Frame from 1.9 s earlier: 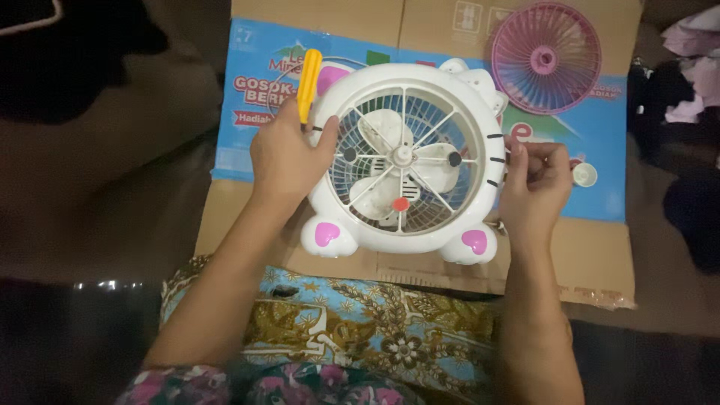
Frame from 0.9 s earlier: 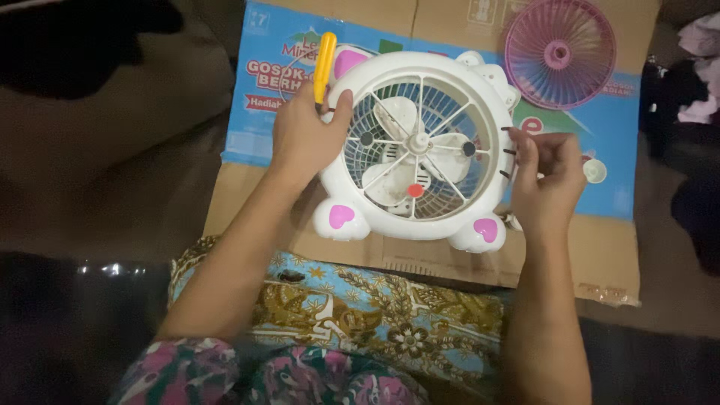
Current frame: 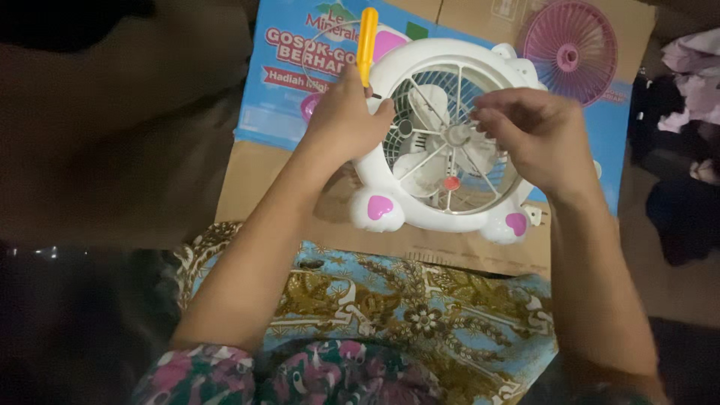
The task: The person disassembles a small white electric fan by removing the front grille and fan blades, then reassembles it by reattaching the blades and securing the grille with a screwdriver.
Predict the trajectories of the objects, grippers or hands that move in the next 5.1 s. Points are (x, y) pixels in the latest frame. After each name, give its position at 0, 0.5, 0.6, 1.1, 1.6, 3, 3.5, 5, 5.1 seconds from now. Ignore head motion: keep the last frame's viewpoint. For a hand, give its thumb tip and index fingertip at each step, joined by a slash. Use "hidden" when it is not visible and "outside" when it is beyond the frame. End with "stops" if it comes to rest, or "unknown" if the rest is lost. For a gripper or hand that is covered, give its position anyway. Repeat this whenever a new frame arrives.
yellow-handled screwdriver: (367, 48) (371, 45) (371, 45) (377, 47) (378, 44) (468, 112) (479, 73) (466, 70) (467, 75)
white cat-shaped electric fan: (450, 137) (444, 135) (443, 133) (441, 133) (440, 133) (441, 107) stops
left hand: (388, 104)/(359, 79) (392, 102)/(365, 80) (394, 101)/(365, 79) (400, 101)/(371, 77) (400, 101)/(371, 77) (455, 144)/(449, 112) (410, 113)/(415, 104) (443, 105)/(456, 79) (444, 106)/(458, 80)
right hand: (484, 114)/(479, 106) (453, 135)/(449, 120) (452, 134)/(445, 116) (451, 131)/(446, 118) (451, 134)/(454, 129) (477, 119)/(479, 88) (497, 74)/(502, 62) (490, 73)/(505, 33) (484, 73)/(489, 40)

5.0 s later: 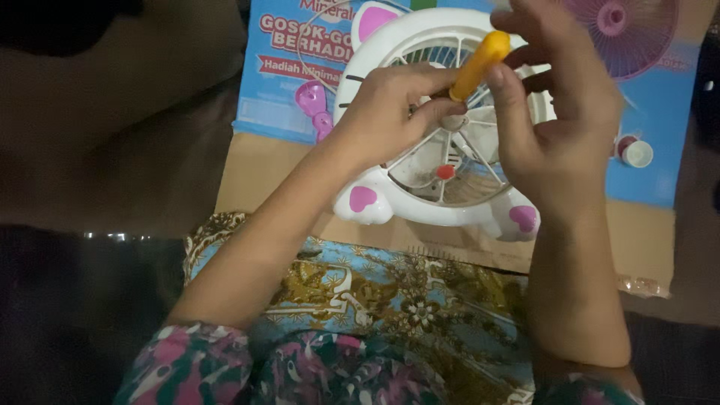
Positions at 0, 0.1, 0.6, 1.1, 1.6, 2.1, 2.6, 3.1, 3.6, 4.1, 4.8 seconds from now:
yellow-handled screwdriver: (476, 70) (478, 75) (485, 70) (471, 88) (473, 75) (467, 90) (485, 74) (473, 77) (463, 70) (467, 88) (463, 86)
left hand: (455, 108)/(469, 75) (455, 109)/(471, 77) (454, 103)/(465, 65) (469, 118)/(469, 72) (453, 99)/(475, 64) (466, 117)/(468, 66) (450, 104)/(474, 67) (454, 103)/(470, 71) (444, 98)/(459, 69) (454, 116)/(466, 77) (455, 107)/(469, 90)
right hand: (501, 77)/(517, 26) (495, 77)/(497, 38) (470, 74)/(488, 45) (497, 79)/(485, 57) (490, 88)/(491, 43) (482, 87)/(486, 67) (471, 81)/(489, 45) (481, 75)/(486, 50) (464, 74)/(484, 45) (463, 83)/(466, 65) (469, 79)/(462, 58)

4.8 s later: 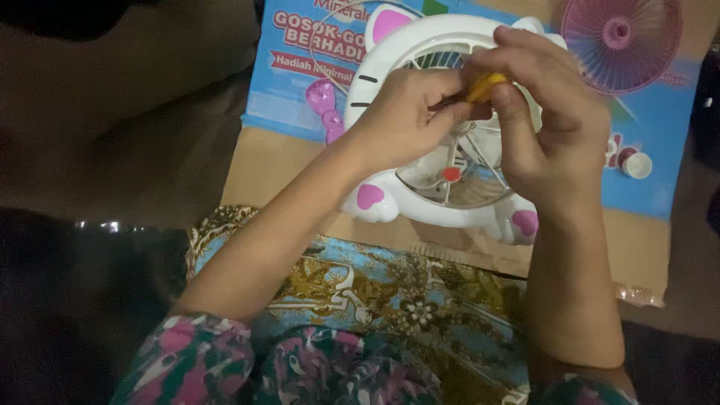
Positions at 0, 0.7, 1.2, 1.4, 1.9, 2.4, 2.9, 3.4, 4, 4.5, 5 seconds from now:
yellow-handled screwdriver: (483, 88) (494, 78) (489, 89) (484, 91) (483, 77) (492, 98) (568, 85) (542, 90) (528, 89) (538, 76) outside
left hand: (471, 109)/(486, 94) (463, 112)/(474, 70) (465, 107)/(473, 92) (466, 116)/(485, 79) (468, 105)/(486, 79) (444, 123)/(459, 84) (442, 129)/(443, 114) (441, 129)/(439, 123) (456, 134)/(461, 107) (456, 132)/(459, 109) (454, 132)/(458, 113)
right hand: (491, 81)/(486, 59) (476, 82)/(500, 72) (503, 78)/(492, 57) (491, 75)/(490, 65) (490, 84)/(498, 47) (492, 84)/(504, 70) (608, 81)/(607, 61) (554, 79)/(557, 64) (541, 79)/(540, 68) (525, 61)/(548, 60) outside

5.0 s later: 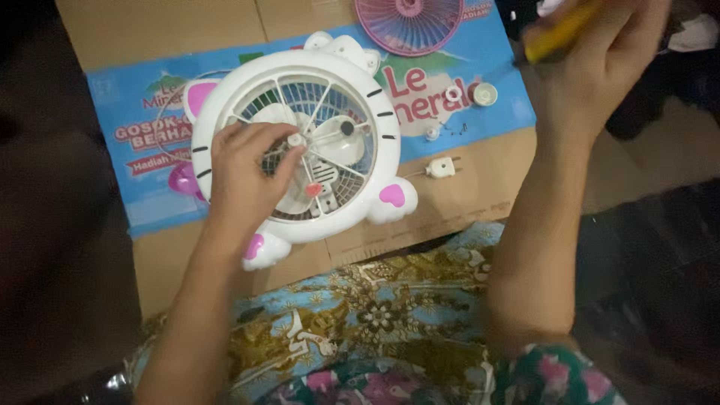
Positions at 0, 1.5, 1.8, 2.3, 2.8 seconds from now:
yellow-handled screwdriver: (555, 36) (495, 98) (477, 99) (472, 90) (366, 120)
left hand: (299, 147)/(293, 130) (290, 150)/(283, 129) (294, 151)/(287, 128) (292, 153)/(276, 118) (284, 146)/(275, 119)
right hand: outside/(584, 22) (480, 114)/(495, 107) (458, 115)/(479, 109) (455, 96)/(470, 85) (339, 128)/(340, 104)

